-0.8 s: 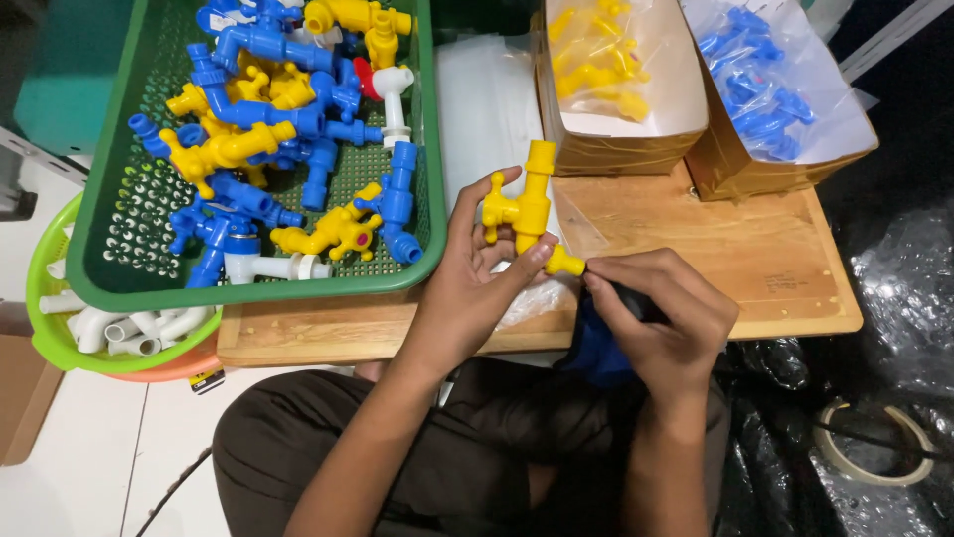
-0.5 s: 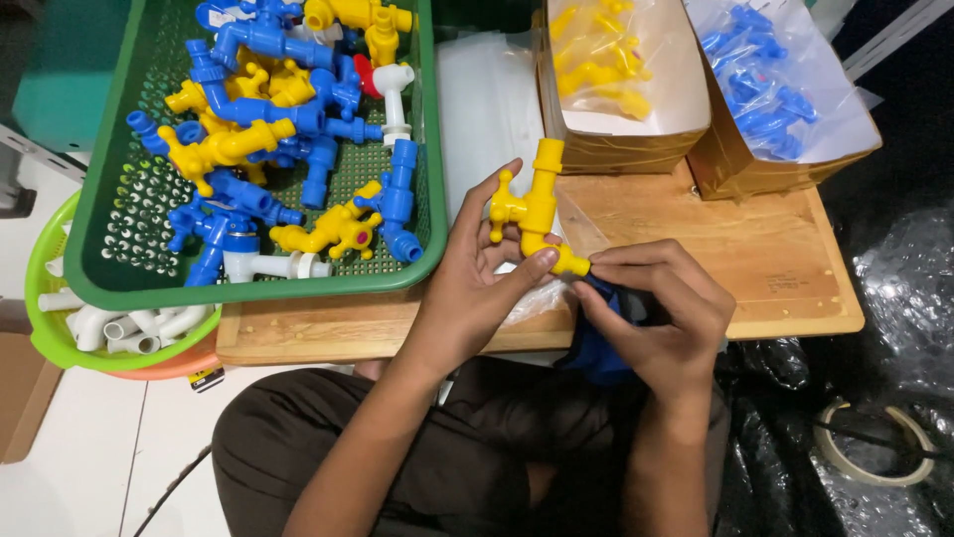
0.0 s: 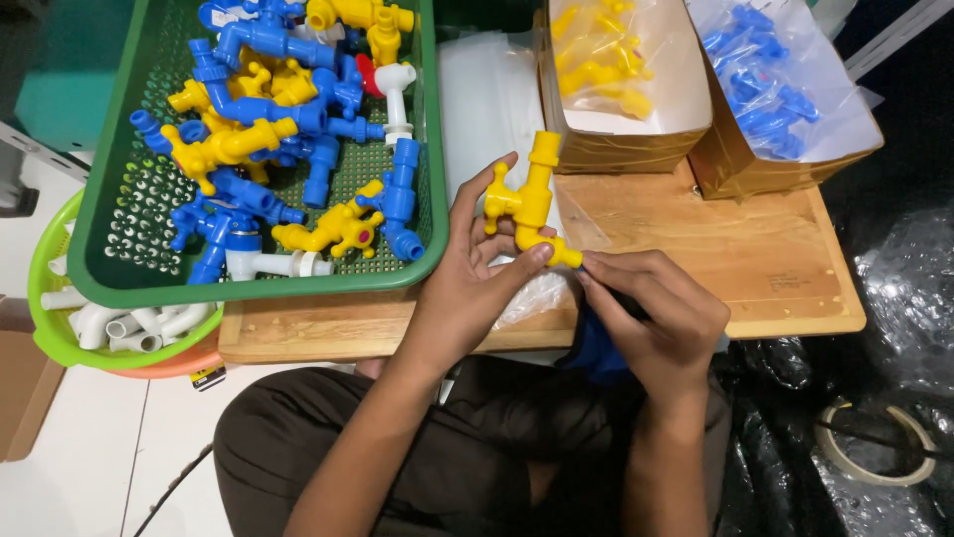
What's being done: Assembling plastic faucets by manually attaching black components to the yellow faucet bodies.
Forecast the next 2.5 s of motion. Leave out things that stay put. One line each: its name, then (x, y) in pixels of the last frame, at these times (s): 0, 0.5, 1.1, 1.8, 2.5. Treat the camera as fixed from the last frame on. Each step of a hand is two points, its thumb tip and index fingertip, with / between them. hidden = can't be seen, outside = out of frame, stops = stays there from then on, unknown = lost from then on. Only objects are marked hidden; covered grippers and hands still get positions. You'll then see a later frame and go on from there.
yellow plastic faucet: (532, 204) (542, 211) (572, 225) (596, 224) (619, 239)
blue and black cloth: (602, 334) (606, 329) (619, 310) stops
left hand: (548, 251)/(506, 162) (557, 253)/(526, 164) (571, 270)/(555, 192) (558, 258)/(609, 215) (566, 261)/(590, 228)
right hand: (579, 271)/(587, 267) (594, 267)/(593, 258) (629, 253)/(640, 245) (626, 264)/(639, 270) (653, 248)/(649, 236)

